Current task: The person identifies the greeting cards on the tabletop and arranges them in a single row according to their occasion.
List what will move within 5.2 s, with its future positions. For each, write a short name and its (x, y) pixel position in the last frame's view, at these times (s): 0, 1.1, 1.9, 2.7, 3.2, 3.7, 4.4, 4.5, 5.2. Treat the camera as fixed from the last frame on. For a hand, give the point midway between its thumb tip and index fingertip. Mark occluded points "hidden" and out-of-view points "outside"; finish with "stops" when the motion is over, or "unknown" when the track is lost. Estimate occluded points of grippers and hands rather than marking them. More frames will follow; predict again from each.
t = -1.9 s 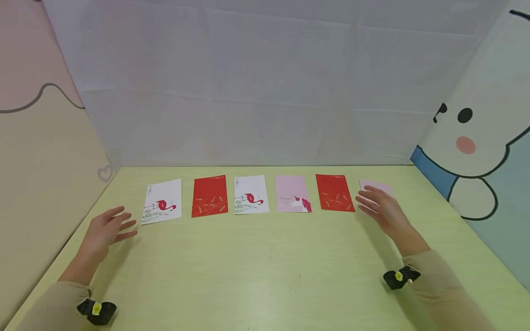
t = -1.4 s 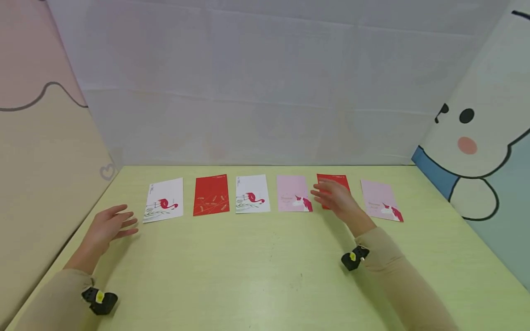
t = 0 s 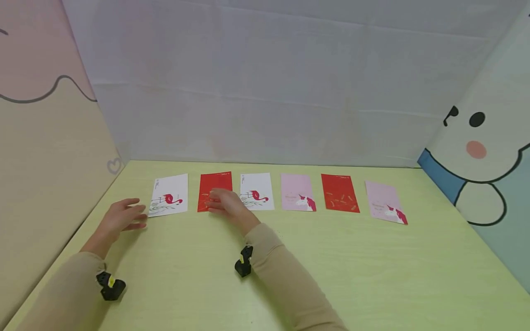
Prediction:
white flamingo greeting card: (169, 195) (168, 196) (178, 197) (199, 209) (201, 222) (189, 233) (166, 244) (163, 245) (155, 245)
left hand: (141, 203) (147, 205) (159, 205) (176, 217) (178, 230) (165, 239) (142, 249) (140, 250) (132, 251)
right hand: (209, 191) (189, 201) (197, 201) (218, 213) (222, 227) (209, 239) (187, 252) (184, 253) (171, 256)

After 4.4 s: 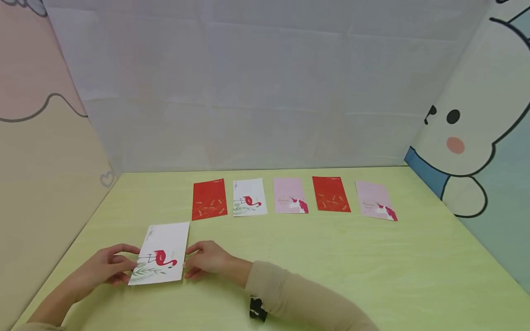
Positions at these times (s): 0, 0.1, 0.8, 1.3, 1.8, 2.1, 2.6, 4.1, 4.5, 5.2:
white flamingo greeting card: (161, 253) (158, 254) (150, 255) (147, 256) stops
left hand: (137, 259) (135, 260) (127, 262) (124, 263) (122, 264) (122, 264) (122, 266) (198, 226) (215, 224) (229, 203)
right hand: (182, 260) (179, 261) (166, 264) (163, 266) (161, 267) (162, 267) (163, 264) (233, 204) (248, 203) (266, 193)

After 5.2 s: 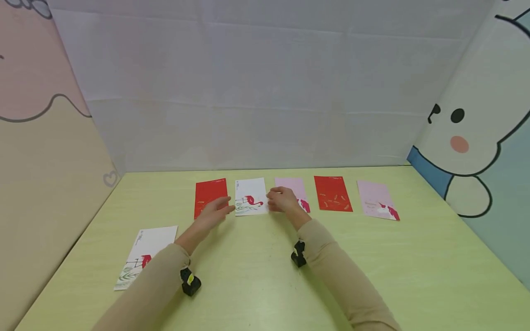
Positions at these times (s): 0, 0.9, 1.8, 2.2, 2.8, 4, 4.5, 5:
white flamingo greeting card: (251, 197) (250, 197) (247, 198) (243, 199) (237, 203) (214, 226) (202, 234) (194, 244)
left hand: (231, 203) (234, 197) (231, 199) (227, 200) (219, 205) (193, 223) (181, 231) (174, 242)
right hand: (267, 193) (268, 194) (263, 198) (259, 201) (255, 202) (235, 220) (222, 224) (214, 234)

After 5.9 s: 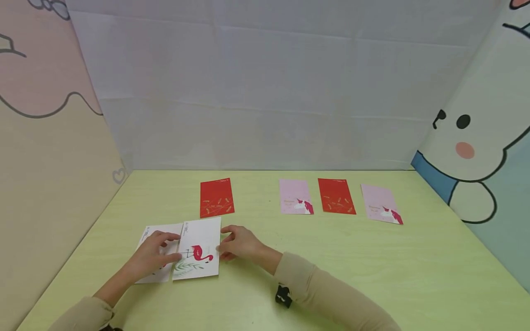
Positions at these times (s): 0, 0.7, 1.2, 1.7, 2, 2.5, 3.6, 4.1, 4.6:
left hand: (180, 249) (179, 252) (179, 253) (179, 252) (180, 252) (183, 231) (241, 203) (260, 200) (273, 198)
right hand: (216, 241) (214, 242) (214, 242) (214, 242) (216, 239) (236, 211) (295, 194) (312, 194) (318, 193)

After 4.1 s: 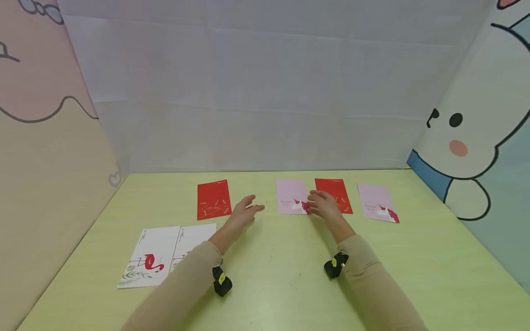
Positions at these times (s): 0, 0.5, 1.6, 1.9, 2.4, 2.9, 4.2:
pink unicorn greeting card: (292, 197) (292, 197) (292, 199) (290, 199) (284, 199) (279, 199) (264, 215)
left hand: (257, 201) (270, 199) (273, 202) (272, 203) (266, 203) (260, 203) (243, 218)
right hand: (309, 194) (315, 194) (306, 197) (305, 198) (299, 198) (295, 199) (281, 215)

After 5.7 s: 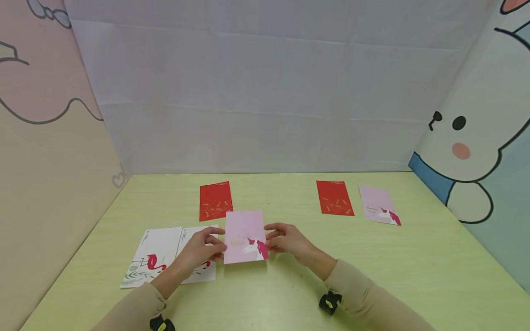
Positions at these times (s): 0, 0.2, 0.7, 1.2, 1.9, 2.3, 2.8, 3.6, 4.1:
pink unicorn greeting card: (245, 236) (247, 238) (248, 243) (250, 246) (249, 249) stops
left hand: (225, 240) (226, 242) (229, 247) (230, 250) stops
right hand: (264, 235) (264, 237) (265, 242) (266, 244) (265, 245) (265, 246) (265, 245) (282, 217) (316, 204)

